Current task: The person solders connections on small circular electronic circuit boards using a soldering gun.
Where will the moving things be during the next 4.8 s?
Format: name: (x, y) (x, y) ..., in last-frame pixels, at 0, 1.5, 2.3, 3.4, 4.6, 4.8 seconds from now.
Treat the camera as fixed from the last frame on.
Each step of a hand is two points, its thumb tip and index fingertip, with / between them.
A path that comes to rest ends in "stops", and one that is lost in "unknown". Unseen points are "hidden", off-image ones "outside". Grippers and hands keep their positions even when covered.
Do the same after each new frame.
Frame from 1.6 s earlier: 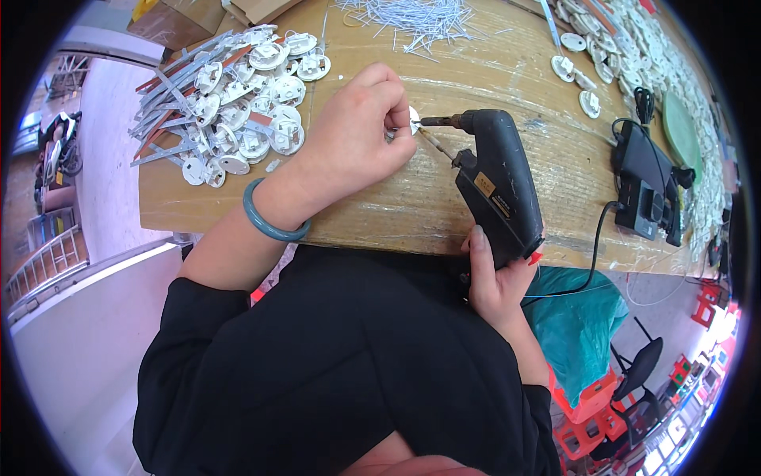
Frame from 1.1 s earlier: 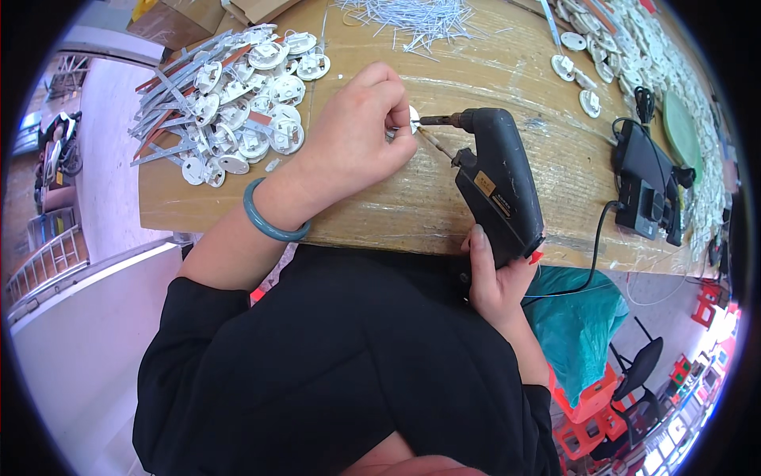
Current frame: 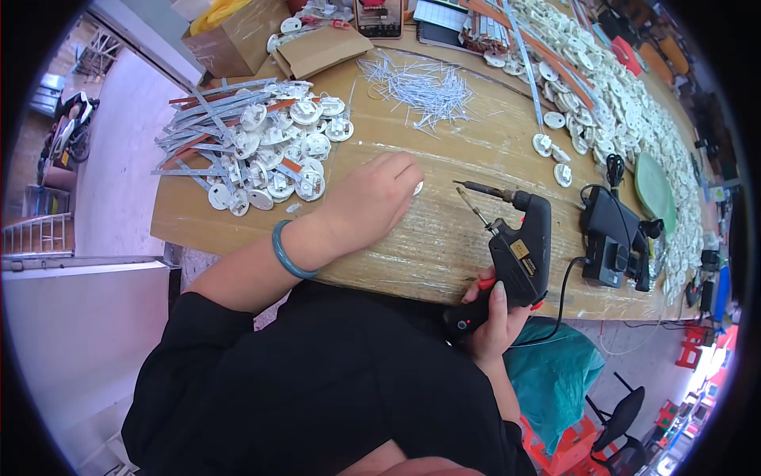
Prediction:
black soldering gun: (521, 253) hidden (516, 256) (487, 258) stops
white round circuit board: (413, 186) (420, 190) (415, 192) (407, 198) stops
left hand: (411, 197)/(417, 183) (410, 195)/(412, 187) (407, 194)/(412, 184) (408, 193)/(405, 189) stops

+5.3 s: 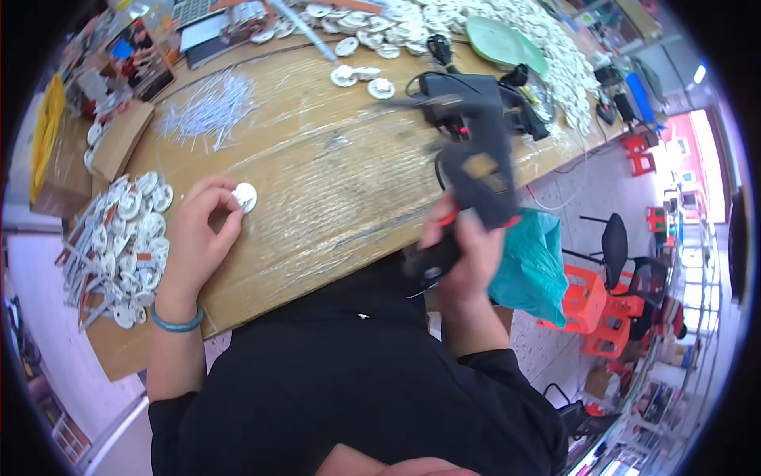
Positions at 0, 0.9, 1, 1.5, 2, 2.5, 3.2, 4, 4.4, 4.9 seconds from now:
black soldering gun: (478, 176) (584, 135) (522, 137) (471, 138) (471, 133) (466, 131) stops
white round circuit board: (241, 198) (246, 200) (249, 206) (334, 159) stops
white round circuit board: (344, 76) (344, 76) (344, 76) (344, 74) (300, 124) (290, 192) (278, 195) stops
short thin white wire: hidden hidden hidden hidden hidden hidden hidden hidden (223, 134) (239, 139)
left hand: (235, 215)/(229, 213) (253, 215)/(253, 178) (265, 213)/(259, 189) (348, 115)/(338, 94) (305, 140)/(290, 123) (301, 203)/(280, 182) (232, 124)/(224, 121) (218, 128)/(211, 123) (221, 139)/(215, 129) (237, 145)/(226, 143)
right hand: (467, 215)/(449, 196) (568, 149)/(564, 139) (512, 173)/(502, 148) (461, 170)/(447, 153) (464, 173)/(449, 154) (465, 173)/(443, 157) (460, 169)/(441, 148) stops

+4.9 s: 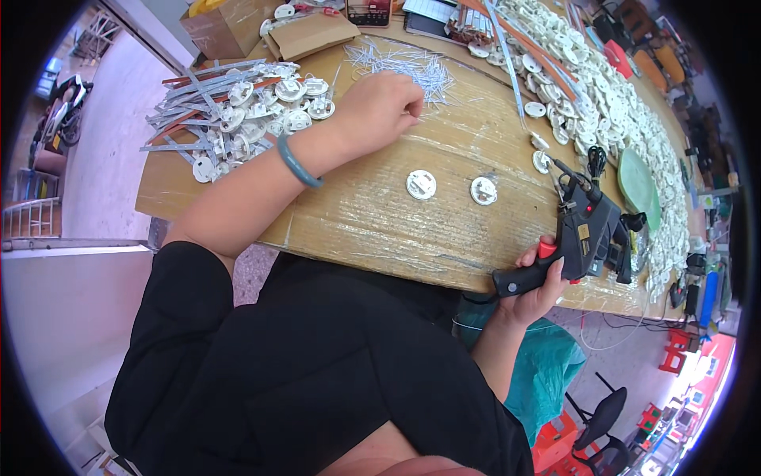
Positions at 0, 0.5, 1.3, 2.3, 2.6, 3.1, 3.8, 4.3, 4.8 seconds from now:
black soldering gun: (583, 234) (581, 234) (581, 234) (581, 234) (582, 229) (580, 233) (577, 227) (580, 232) (516, 242)
white round circuit board: (421, 184) (416, 185) (408, 186) (397, 183) (398, 185) hidden hidden (391, 179) (391, 179)
short thin white wire: (421, 118) hidden hidden (425, 191) (425, 191) hidden hidden (416, 179) (401, 161)
left hand: (417, 121)/(410, 113) (423, 204)/(420, 194) (405, 195)/(400, 189) (396, 165)/(394, 155) (396, 196)/(403, 177) (425, 191)/(421, 183) (401, 207)/(401, 199) (404, 181)/(406, 174) (392, 163)/(388, 160)
right hand: (562, 263)/(556, 240) (560, 260)/(555, 239) (563, 261)/(554, 239) (562, 262)/(553, 239) (561, 258)/(558, 236) (561, 261)/(555, 238) (559, 255)/(554, 234) (560, 259)/(555, 238) (490, 274)/(494, 249)

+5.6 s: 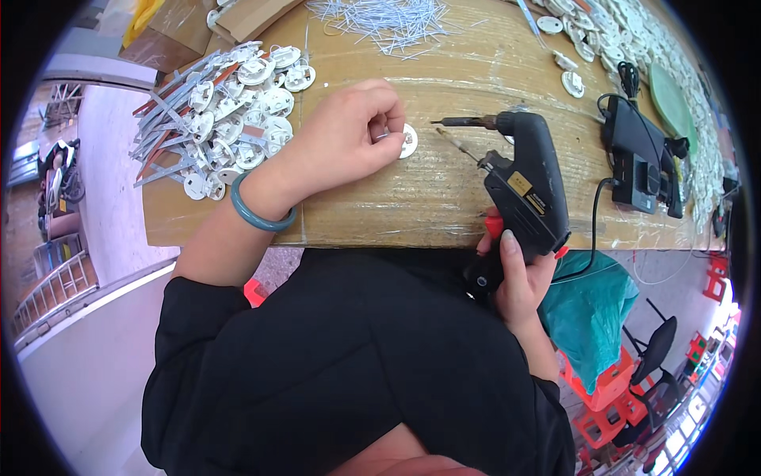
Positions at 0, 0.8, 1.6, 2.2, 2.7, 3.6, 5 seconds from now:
black soldering gun: (528, 190) (497, 187) (493, 187) (494, 187) (491, 188) (500, 188) (517, 186)
right hand: (501, 236)/(503, 208) (472, 239)/(491, 202) (473, 238)/(495, 197) (474, 237)/(496, 195) (473, 238)/(493, 197) (475, 238)/(496, 200) (495, 230)/(503, 207)

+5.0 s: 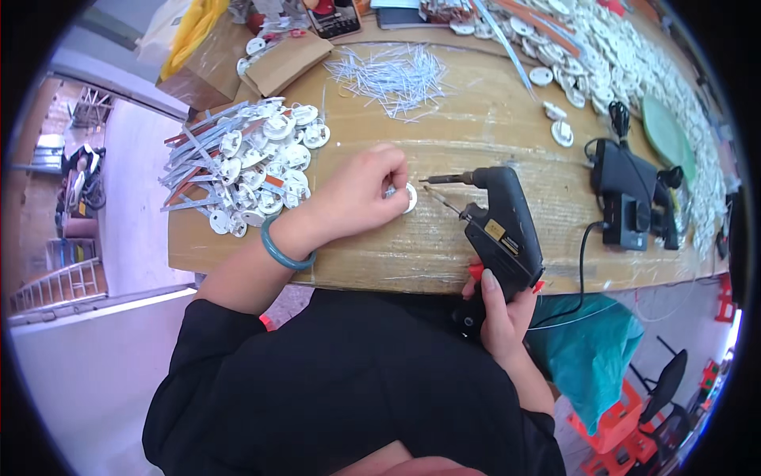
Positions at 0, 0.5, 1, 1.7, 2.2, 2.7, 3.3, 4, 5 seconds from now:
black soldering gun: (504, 236) (561, 207) (565, 203) (564, 208) (539, 243) (509, 244) (501, 245) (513, 246) (516, 244)
white round circuit board: (402, 198) (412, 211) (406, 185) stops
left hand: (403, 190)/(395, 186) (410, 219)/(409, 197) (396, 186)/(398, 162) (412, 201)/(414, 197) (408, 201)/(407, 194) (403, 196)/(395, 191) unknown
right hand: (483, 276)/(492, 255) (545, 241)/(545, 216) (549, 242)/(547, 214) (545, 248)/(547, 221) (511, 287)/(517, 255) (482, 290)/(508, 257) (476, 289)/(497, 259) (483, 289)/(509, 258) (488, 286)/(512, 254)

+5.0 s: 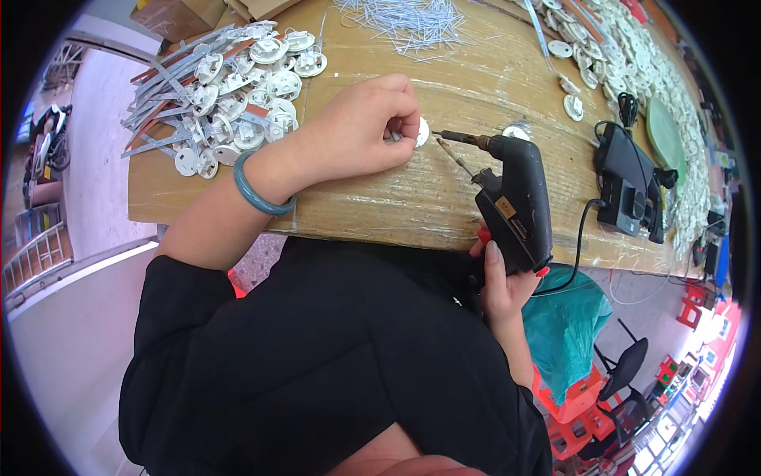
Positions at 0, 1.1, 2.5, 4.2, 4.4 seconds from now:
black soldering gun: (516, 208) (623, 213) (624, 210) (572, 212) (568, 209)
white round circuit board: (415, 131) (492, 141) (520, 172) stops
left hand: (407, 143)/(400, 137) (487, 160)/(504, 131) (417, 39)/(410, 35) (431, 127)/(433, 119) (431, 123)/(427, 117)
right hand: (484, 248)/(511, 218) (600, 242)/(596, 210) (601, 242)/(595, 211) (543, 246)/(552, 212) (542, 243)/(549, 210)

